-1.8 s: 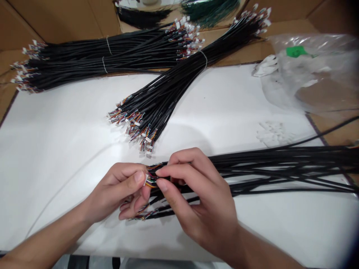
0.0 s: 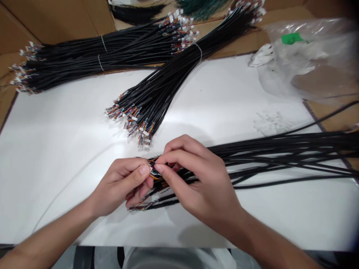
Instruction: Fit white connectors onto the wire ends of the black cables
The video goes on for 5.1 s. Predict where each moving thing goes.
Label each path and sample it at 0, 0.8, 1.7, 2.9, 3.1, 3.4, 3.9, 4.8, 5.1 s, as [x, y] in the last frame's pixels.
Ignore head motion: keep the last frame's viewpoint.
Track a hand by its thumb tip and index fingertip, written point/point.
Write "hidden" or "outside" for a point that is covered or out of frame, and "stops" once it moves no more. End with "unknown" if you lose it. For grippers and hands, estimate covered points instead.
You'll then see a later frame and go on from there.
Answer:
black cable with colored wire ends: [252, 171] [248, 172] [250, 171] [247, 168] [244, 161] [234, 155] [232, 154] [244, 158] [249, 166]
left hand: [152, 165]/[146, 189] [152, 162]/[147, 186] [151, 163]/[147, 186] [154, 165]/[152, 186] [153, 166]/[153, 187] [154, 163]/[147, 187] [153, 165]/[144, 194] [153, 169]/[144, 194] [154, 175]/[144, 197]
right hand: [163, 161]/[157, 169] [166, 158]/[160, 167] [165, 163]/[161, 177] [165, 163]/[162, 176] [164, 163]/[160, 176] [162, 162]/[160, 174] [166, 163]/[162, 175] [162, 161]/[158, 165] [158, 165]/[158, 173]

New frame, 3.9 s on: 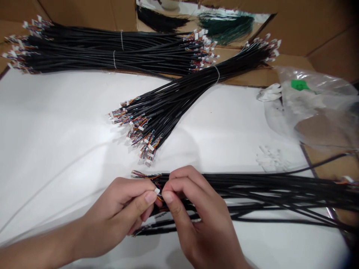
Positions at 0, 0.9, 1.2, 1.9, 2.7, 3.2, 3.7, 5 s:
black cable with colored wire ends: [252, 202] [270, 215] [274, 224] [282, 238] [284, 245] [294, 265] [289, 261] [274, 250]
small white connector: [156, 191] [157, 194] [158, 199] [158, 200] [155, 192] [162, 208] [163, 213] [162, 212]
left hand: [157, 190]/[140, 222] [157, 196]/[141, 224] [156, 202]/[140, 228] [154, 201]/[142, 228] [153, 195]/[153, 218] [162, 207]/[152, 238] [164, 211]/[155, 240] [165, 212]/[144, 238]
right hand: [172, 190]/[166, 204] [169, 189]/[164, 193] [163, 192]/[161, 201] [163, 198]/[169, 212] [168, 197]/[176, 200] [163, 235]/[175, 235] [164, 235]/[173, 237] [155, 230]/[173, 231]

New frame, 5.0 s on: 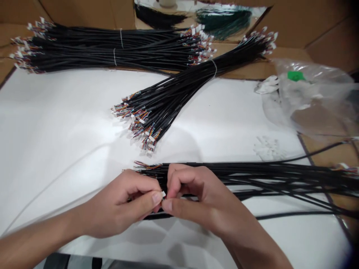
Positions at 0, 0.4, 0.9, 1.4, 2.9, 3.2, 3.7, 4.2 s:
black cable with colored wire ends: [264, 217] [255, 207] [261, 211] [264, 223] [251, 212] [262, 216] [271, 225] [268, 222]
small white connector: [163, 194] [162, 193] [162, 197] [161, 200] [157, 183] [158, 186] [158, 188] [155, 180]
left hand: [166, 193]/[147, 217] [167, 195]/[144, 215] [163, 199]/[140, 214] [160, 200]/[137, 215] [155, 183]/[136, 202] [154, 189]/[149, 204] [154, 189]/[150, 206] [156, 180]/[143, 205]
right hand: [157, 209]/[174, 209] [155, 208]/[171, 206] [153, 213]/[171, 213] [153, 218]/[168, 214] [159, 181]/[159, 189] [163, 184]/[159, 183] [157, 194]/[166, 197] [162, 189]/[165, 196]

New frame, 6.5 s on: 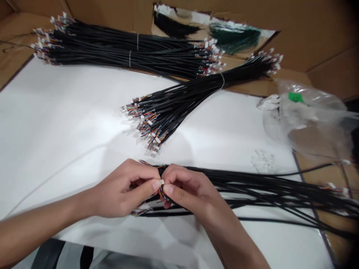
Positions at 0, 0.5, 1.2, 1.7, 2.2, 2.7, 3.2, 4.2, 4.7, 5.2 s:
black cable with colored wire ends: [255, 220] [246, 217] [258, 217] [256, 208] [251, 206] [251, 206] [256, 193] [235, 147] [225, 146] [216, 153]
small white connector: [162, 182] [161, 179] [154, 165] [153, 167] [152, 170] [149, 169] [132, 144] [138, 148] [142, 152] [141, 148]
left hand: [164, 183]/[151, 202] [165, 180]/[153, 198] [153, 162]/[151, 180] [162, 176]/[156, 174] [166, 179]/[151, 177] [160, 172]/[144, 176] [142, 143]/[127, 152] [145, 149]/[132, 157] [149, 154]/[140, 161] [144, 151]/[138, 154]
right hand: [161, 184]/[165, 195] [163, 179]/[166, 191] [164, 180]/[160, 182] [165, 181]/[161, 185] [165, 180]/[161, 186] [163, 178]/[158, 176] [193, 175]/[183, 177] [198, 157]/[192, 159] [190, 154]/[181, 153] [221, 154]/[210, 145]

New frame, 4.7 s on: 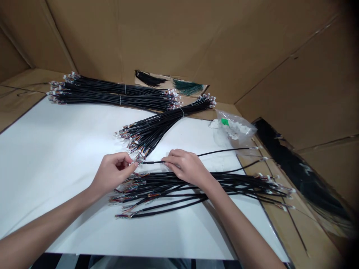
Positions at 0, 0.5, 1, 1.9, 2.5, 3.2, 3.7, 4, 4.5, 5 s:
small white connector: hidden hidden hidden hidden [182, 154] [173, 156] [162, 166] [154, 175] [149, 179] [135, 156]
left hand: [137, 163]/[131, 170] [134, 163]/[130, 166] [131, 159]/[127, 159] [134, 160]/[131, 162] [137, 162]/[137, 161] [143, 170]/[147, 168] [142, 172]/[148, 167] [146, 182]/[153, 172] [148, 183]/[152, 176] [136, 159]/[138, 154]
right hand: [167, 162]/[162, 163] [184, 158]/[178, 154] [222, 163]/[218, 162] [215, 161]/[213, 162] [183, 154]/[182, 153] [173, 156]/[174, 152] [161, 166]/[164, 163] [153, 176]/[154, 172] [151, 178]/[153, 177] [149, 177]/[144, 176]

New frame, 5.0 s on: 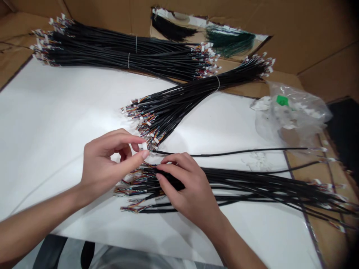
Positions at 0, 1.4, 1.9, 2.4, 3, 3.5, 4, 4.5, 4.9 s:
small white connector: [144, 146] [158, 183] hidden hidden hidden [153, 158] [154, 161] [157, 160] [156, 158]
black cable with colored wire ends: hidden [251, 185] [242, 188] [252, 194] [351, 243] [251, 206] [255, 190] [244, 178] [239, 181]
left hand: [146, 150]/[148, 144] [156, 182]/[160, 183] [156, 187]/[157, 191] [158, 190]/[156, 195] [158, 184]/[155, 187] [157, 158]/[149, 159] [156, 161]/[156, 161] [157, 161]/[160, 159] [156, 156]/[158, 158]
right hand: [161, 172]/[155, 170] [172, 171]/[161, 169] [164, 180]/[168, 190] [170, 187]/[175, 202] [187, 213]/[187, 223] [163, 197]/[142, 187] [165, 175]/[161, 176] [165, 167]/[163, 177] [161, 170]/[160, 176]

